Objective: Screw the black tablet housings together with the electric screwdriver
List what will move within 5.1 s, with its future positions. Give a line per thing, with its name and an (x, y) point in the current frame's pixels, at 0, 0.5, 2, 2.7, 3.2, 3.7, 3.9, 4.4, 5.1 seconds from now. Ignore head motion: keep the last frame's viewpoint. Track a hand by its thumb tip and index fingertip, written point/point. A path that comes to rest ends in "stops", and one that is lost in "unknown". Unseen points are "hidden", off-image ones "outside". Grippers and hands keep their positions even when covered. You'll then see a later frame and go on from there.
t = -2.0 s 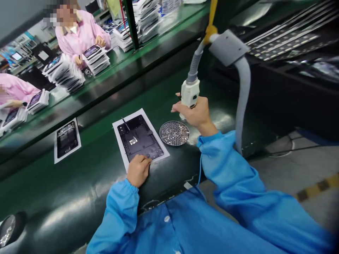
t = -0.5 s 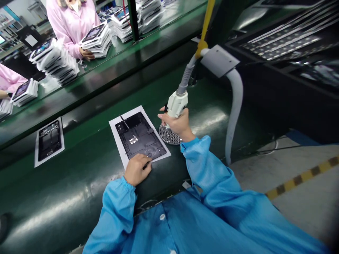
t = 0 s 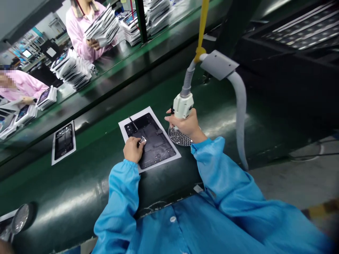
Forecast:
white electric screwdriver: (183, 106) (180, 105) (188, 105) (159, 129) (192, 104) (188, 101) (185, 102) (185, 102) (155, 127)
black tablet housing on white sheet: (149, 140) (149, 140) (145, 131) (142, 127) (145, 130) (144, 128) (144, 128) (144, 128) (141, 128)
left hand: (143, 142)/(141, 140) (149, 147)/(148, 149) (151, 151)/(153, 150) (154, 151)/(155, 149) (152, 150)/(154, 148) (151, 149)/(153, 148) (150, 149)/(152, 147) (150, 149)/(149, 145) (156, 153)/(154, 146)
right hand: (165, 117)/(168, 115) (164, 118)/(167, 115) (161, 120)/(165, 116) (142, 140)/(144, 135) (166, 118)/(170, 114) (165, 114)/(169, 111) (165, 114)/(168, 112) (164, 114)/(169, 112) (139, 138)/(141, 134)

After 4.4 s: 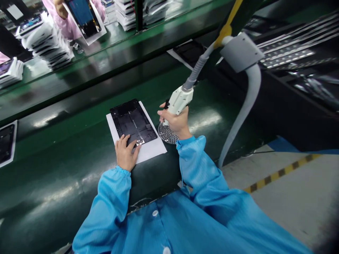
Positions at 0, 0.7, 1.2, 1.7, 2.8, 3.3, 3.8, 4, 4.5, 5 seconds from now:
white electric screwdriver: (179, 100) (148, 123) (146, 126) (158, 119) (167, 120) (150, 125) (149, 129) stops
black tablet housing on white sheet: (133, 123) (130, 123) (131, 122) (133, 124) (129, 136) (95, 105) (92, 107) (91, 108) (87, 109) (83, 111)
left hand: (139, 145)/(137, 141) (144, 150)/(142, 143) (144, 150)/(142, 143) (144, 150)/(141, 143) (112, 148)/(109, 156) (81, 117)/(77, 115) (96, 130)/(96, 129) (101, 129)/(99, 124) (99, 129)/(93, 122) (98, 127)/(86, 125)
right hand: (158, 110)/(162, 108) (130, 134)/(132, 129) (128, 137)/(132, 134) (136, 131)/(138, 125) (147, 127)/(149, 122) (140, 131)/(140, 129) (138, 134)/(139, 134) (137, 136)/(138, 134) (136, 136)/(140, 138) (136, 138)/(141, 140)

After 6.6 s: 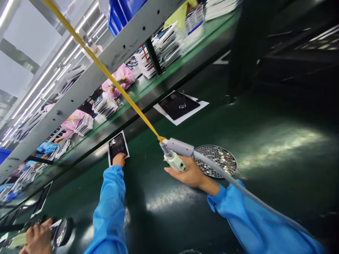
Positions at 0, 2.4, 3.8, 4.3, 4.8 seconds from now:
white electric screwdriver: (175, 162) (177, 160) (203, 137) (219, 127) (207, 129)
black tablet housing on white sheet: (118, 148) (102, 170) stops
black tablet housing on white sheet: (179, 105) (179, 105) (162, 151) (170, 168) (170, 167)
left hand: (130, 154)/(129, 151) (148, 162)/(147, 159) (168, 175)/(171, 173) (177, 166)/(179, 165) (171, 149)/(170, 150)
right hand: (166, 168)/(171, 170) (166, 168)/(167, 164) (183, 150)/(186, 146) (193, 141)/(196, 137) (187, 140)/(189, 135)

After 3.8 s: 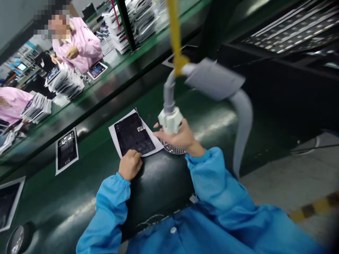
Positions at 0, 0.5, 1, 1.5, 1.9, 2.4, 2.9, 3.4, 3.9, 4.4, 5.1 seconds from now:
white electric screwdriver: (170, 121) (183, 110) (174, 113) (171, 115) (178, 114) (183, 112) (174, 114) stops
black tablet housing on white sheet: (133, 136) (141, 153) stops
left hand: (139, 158)/(142, 156) (147, 149)/(149, 148) (142, 134)/(141, 135) (153, 171)/(153, 171) (163, 162)/(163, 163) (179, 148)/(176, 150) (151, 151)/(152, 148) (147, 152)/(145, 152) (147, 157)/(147, 158) (153, 167)/(154, 167) (154, 167)/(154, 168)
right hand: (153, 134)/(156, 130) (162, 125)/(164, 121) (156, 124)/(158, 119) (156, 125)/(158, 121) (159, 128)/(161, 123) (160, 129)/(163, 124) (157, 127)/(158, 122) (157, 128)/(158, 123) (156, 129)/(157, 124) (155, 129)/(157, 125) (152, 130)/(157, 126)

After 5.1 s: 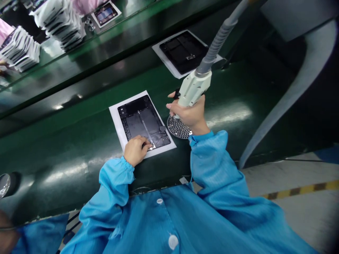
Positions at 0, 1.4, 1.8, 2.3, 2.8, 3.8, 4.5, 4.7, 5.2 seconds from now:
white electric screwdriver: (194, 88) (160, 112) (158, 117) (214, 86) (201, 88) (185, 100) (154, 125) (161, 116) (188, 106)
black tablet housing on white sheet: (144, 126) (131, 116) (131, 116) (136, 121) (138, 119) (136, 117) (133, 117) (133, 118) (137, 130)
left hand: (150, 145)/(149, 146) (147, 139)/(150, 136) (147, 138)/(149, 137) (149, 144)/(150, 142) (148, 143)/(149, 141) (148, 140)/(147, 136) (149, 142)/(147, 136) (148, 142)/(144, 141) (129, 147)/(127, 150)
right hand: (162, 103)/(169, 100) (139, 124)/(141, 117) (138, 128)/(139, 121) (171, 102)/(178, 97) (170, 102)/(174, 97) (150, 114)/(155, 108) (134, 136)/(136, 129) (138, 129)/(139, 123) (153, 119)/(159, 111)

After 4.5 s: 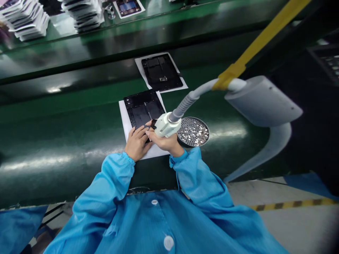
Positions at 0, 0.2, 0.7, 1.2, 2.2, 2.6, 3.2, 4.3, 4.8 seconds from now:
white electric screwdriver: (167, 125) (178, 118) (211, 112) (201, 116) (170, 117) (162, 120) (178, 114) (219, 95) (216, 97)
black tablet housing on white sheet: (145, 114) (145, 115) (153, 126) (143, 123) (103, 71) stops
black tablet housing on white sheet: (161, 72) (161, 72) (161, 72) (161, 72) (161, 72) (153, 65) hidden (146, 122) (145, 123)
left hand: (153, 142)/(152, 136) (153, 141)/(149, 140) (134, 143)/(131, 146) (113, 134)/(108, 141) (115, 106)/(113, 103) (138, 92)/(136, 89) unknown
right hand: (145, 132)/(147, 126) (151, 127)/(153, 120) (170, 118)/(178, 111) (169, 120)/(173, 115) (157, 131)/(152, 114) (152, 132)/(153, 128) (167, 124)/(169, 119) (188, 102)/(192, 97) (186, 103)/(190, 100)

